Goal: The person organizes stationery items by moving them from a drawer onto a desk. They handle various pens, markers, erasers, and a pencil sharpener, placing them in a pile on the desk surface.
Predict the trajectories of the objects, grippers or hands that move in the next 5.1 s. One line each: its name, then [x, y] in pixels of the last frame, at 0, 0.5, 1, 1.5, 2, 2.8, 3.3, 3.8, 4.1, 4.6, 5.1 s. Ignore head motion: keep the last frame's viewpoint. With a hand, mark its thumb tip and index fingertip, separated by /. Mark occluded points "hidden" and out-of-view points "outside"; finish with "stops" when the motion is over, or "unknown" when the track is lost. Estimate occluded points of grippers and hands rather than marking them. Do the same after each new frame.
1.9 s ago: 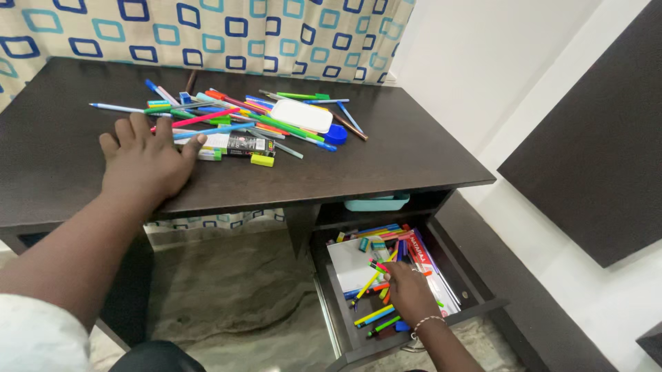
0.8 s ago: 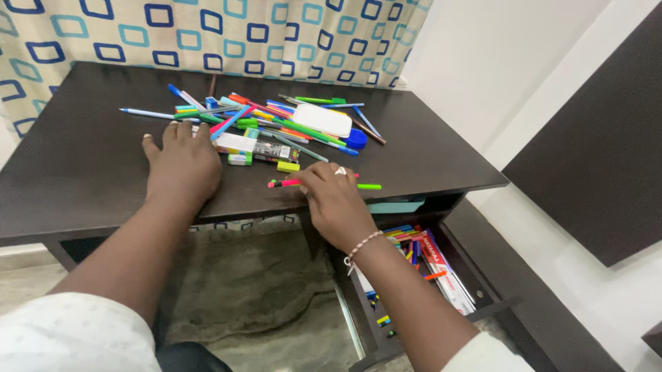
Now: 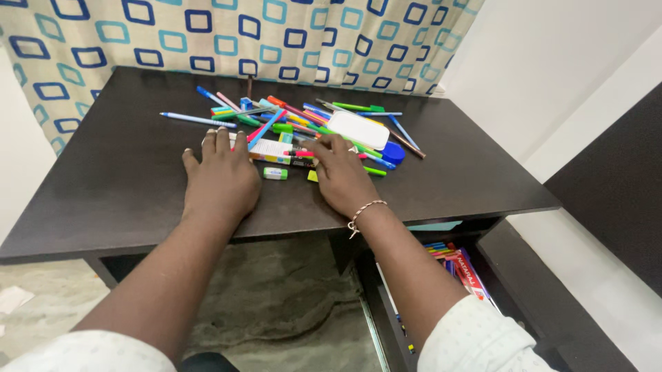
pink and blue pencils: [262, 129] [259, 127] [246, 111] [241, 114] [251, 121] stops
left hand: [245, 166]/[236, 134] [229, 158]/[229, 147] [237, 161]/[240, 149] [240, 163]/[229, 144] [260, 169]/[243, 148] [263, 157]/[251, 146] [242, 172]/[231, 165] [312, 240]/[268, 201] [355, 285]/[315, 243] [416, 333]/[412, 320] [404, 332]/[402, 325]
right hand: [317, 162]/[304, 143] [318, 165]/[329, 163] [316, 167]/[326, 168] [310, 170]/[319, 167] [311, 163]/[325, 168] [326, 208]/[342, 168] [408, 284]/[418, 244] [433, 335]/[441, 303] [433, 341]/[428, 331] [431, 346]/[433, 343] [429, 346]/[428, 348]

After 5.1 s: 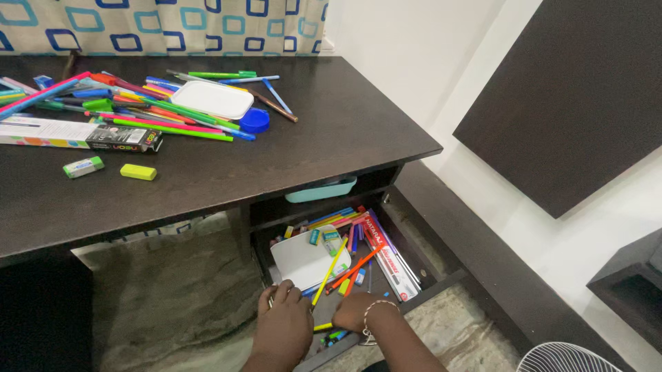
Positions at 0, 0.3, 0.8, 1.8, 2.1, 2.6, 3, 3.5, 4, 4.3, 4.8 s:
yellow pencil: [329, 325] [328, 314] [341, 294] [332, 322] [332, 313] [330, 297] [327, 291] [328, 279] [278, 215] [198, 188] [66, 126]
light blue pencil: hidden [357, 310] [357, 310] [357, 310] [352, 308] [349, 307] [348, 308] [349, 304] [291, 243] [200, 215] [68, 163]
purple pencil sharpener: hidden hidden hidden hidden hidden [323, 317] hidden hidden hidden hidden [50, 156]
left hand: [306, 314]/[306, 306] [307, 316]/[306, 307] [310, 314]/[303, 269] [312, 316]/[304, 282] [311, 312]/[305, 284] [311, 319]/[298, 270] [280, 316]/[287, 282] [245, 284]/[257, 244] [137, 193]/[120, 142] [105, 183]/[69, 135] [103, 188]/[51, 134]
right hand: [339, 320]/[344, 321] [334, 318]/[341, 317] [343, 304]/[334, 276] [329, 340]/[339, 320] [327, 335]/[330, 319] [318, 306]/[327, 296] [316, 300]/[330, 290] [317, 285]/[333, 275] [263, 221]/[288, 212] [182, 195]/[213, 183] [41, 139]/[79, 129]

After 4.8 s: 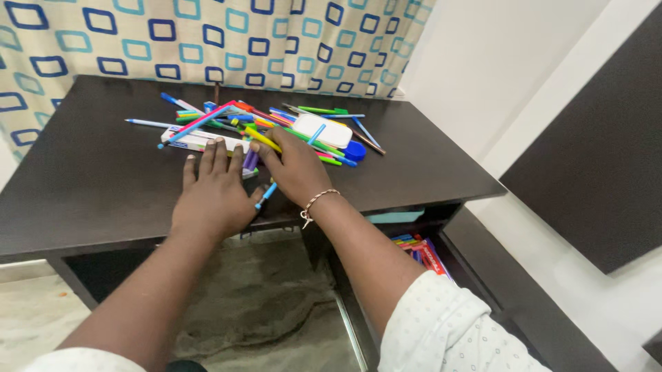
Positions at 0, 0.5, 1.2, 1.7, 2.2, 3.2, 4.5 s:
yellow pencil: [267, 142] [261, 149] [252, 135] [251, 128] [256, 120] [236, 121] [236, 121]
light blue pencil: [291, 166] [287, 169] [283, 162] [289, 153] [294, 142] [328, 125] [171, 105]
purple pencil sharpener: [250, 160] [247, 162] [226, 129] hidden hidden hidden hidden
left hand: [264, 186]/[236, 144] [249, 173]/[240, 146] [231, 136]/[208, 113] [239, 133]/[205, 111] [249, 126]/[230, 81] [270, 138]/[262, 136] [238, 123]/[212, 110]
right hand: [253, 149]/[266, 144] [247, 153]/[255, 149] [260, 148]/[244, 116] [263, 133]/[253, 114] [267, 121]/[260, 108] [283, 118]/[297, 81] [253, 119]/[267, 98]

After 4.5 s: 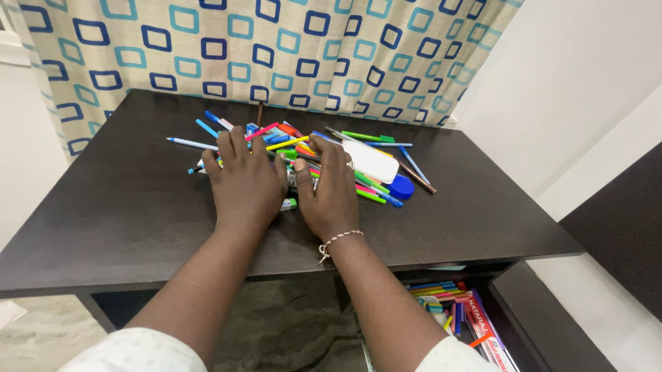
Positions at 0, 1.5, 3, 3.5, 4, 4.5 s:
light blue pencil: [213, 132] [235, 160] stops
large white plastic lid: hidden [420, 340] [411, 311] [413, 320] stops
left hand: [279, 160]/[253, 145] [426, 276]/[402, 233] [418, 371]/[411, 361] outside/[411, 369] [419, 368]/[418, 359] outside/[411, 358]
right hand: [297, 162]/[313, 138] [426, 327]/[433, 295] outside/[455, 354] outside/[451, 361] outside/[458, 368] outside/[457, 364]

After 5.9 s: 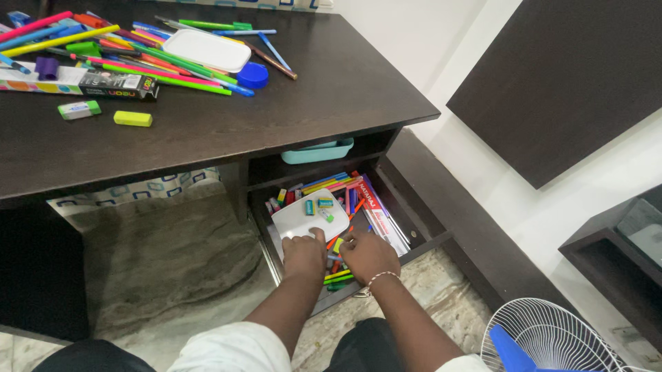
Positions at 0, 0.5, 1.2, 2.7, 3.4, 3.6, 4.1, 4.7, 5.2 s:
light blue pencil: [10, 63] [10, 63] [10, 63] [10, 63] [10, 63] [10, 63] [10, 63] outside hidden
large white plastic lid: [310, 219] [314, 216] [333, 212] [299, 122] [75, 39] [51, 53] [54, 59] [50, 57] [50, 61]
pale blue pen: [334, 257] [336, 257] [332, 238] [292, 144] [23, 29] outside [6, 36] outside outside
orange pen: hidden hidden hidden [342, 245] [347, 230] [327, 229] [145, 133] [113, 78] [147, 65]
left hand: [313, 252]/[311, 234] [314, 249]/[305, 230] [316, 243]/[309, 234] [263, 157]/[247, 150] [21, 69]/[11, 65] outside outside [1, 76]/outside outside
right hand: [344, 247]/[349, 242] [344, 243]/[349, 238] [350, 229]/[373, 202] [336, 251]/[343, 245] [375, 213]/[364, 220] [355, 207]/[346, 217] [184, 128]/[186, 121] [146, 97]/[144, 83] [163, 84]/[178, 79]

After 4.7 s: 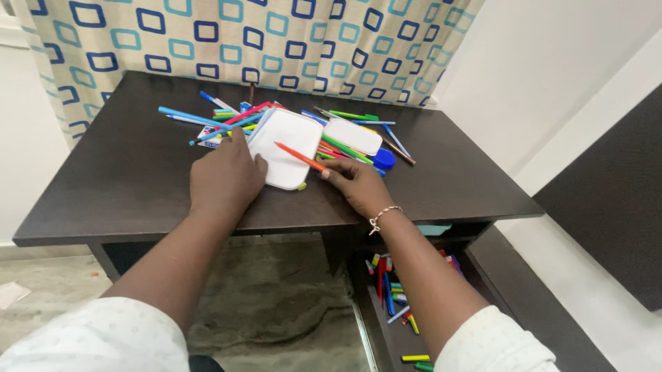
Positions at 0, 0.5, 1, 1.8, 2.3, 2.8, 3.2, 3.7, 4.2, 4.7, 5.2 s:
light blue pencil: [194, 118] [190, 148] stops
large white plastic lid: [284, 148] [283, 150] [287, 152] [287, 152] [287, 152] [287, 150] [276, 129] stops
pale blue pen: [260, 125] [236, 114] [240, 117] [240, 120] [240, 122] [242, 121] [221, 115] [224, 115] stops
orange pen: [304, 159] [327, 153] [330, 144] [326, 146] [330, 154] [336, 156] [339, 153] [343, 157] stops
left hand: [256, 156]/[237, 141] [232, 148]/[220, 128] [239, 150]/[226, 143] [226, 152]/[223, 129] [224, 155]/[214, 133] [227, 154]/[216, 135] [229, 155]/[213, 129] [239, 150]/[215, 129] [252, 146]/[234, 145] [270, 151]/[258, 155] [279, 162]/[263, 168]
right hand: [324, 175]/[321, 164] [337, 168]/[345, 164] [333, 175]/[333, 156] [323, 183]/[328, 152] [323, 182]/[330, 168] [308, 204]/[312, 191] [308, 199]/[307, 163] [320, 190]/[325, 175] [325, 185]/[334, 190] [332, 191]/[335, 186] [337, 239]/[340, 203]

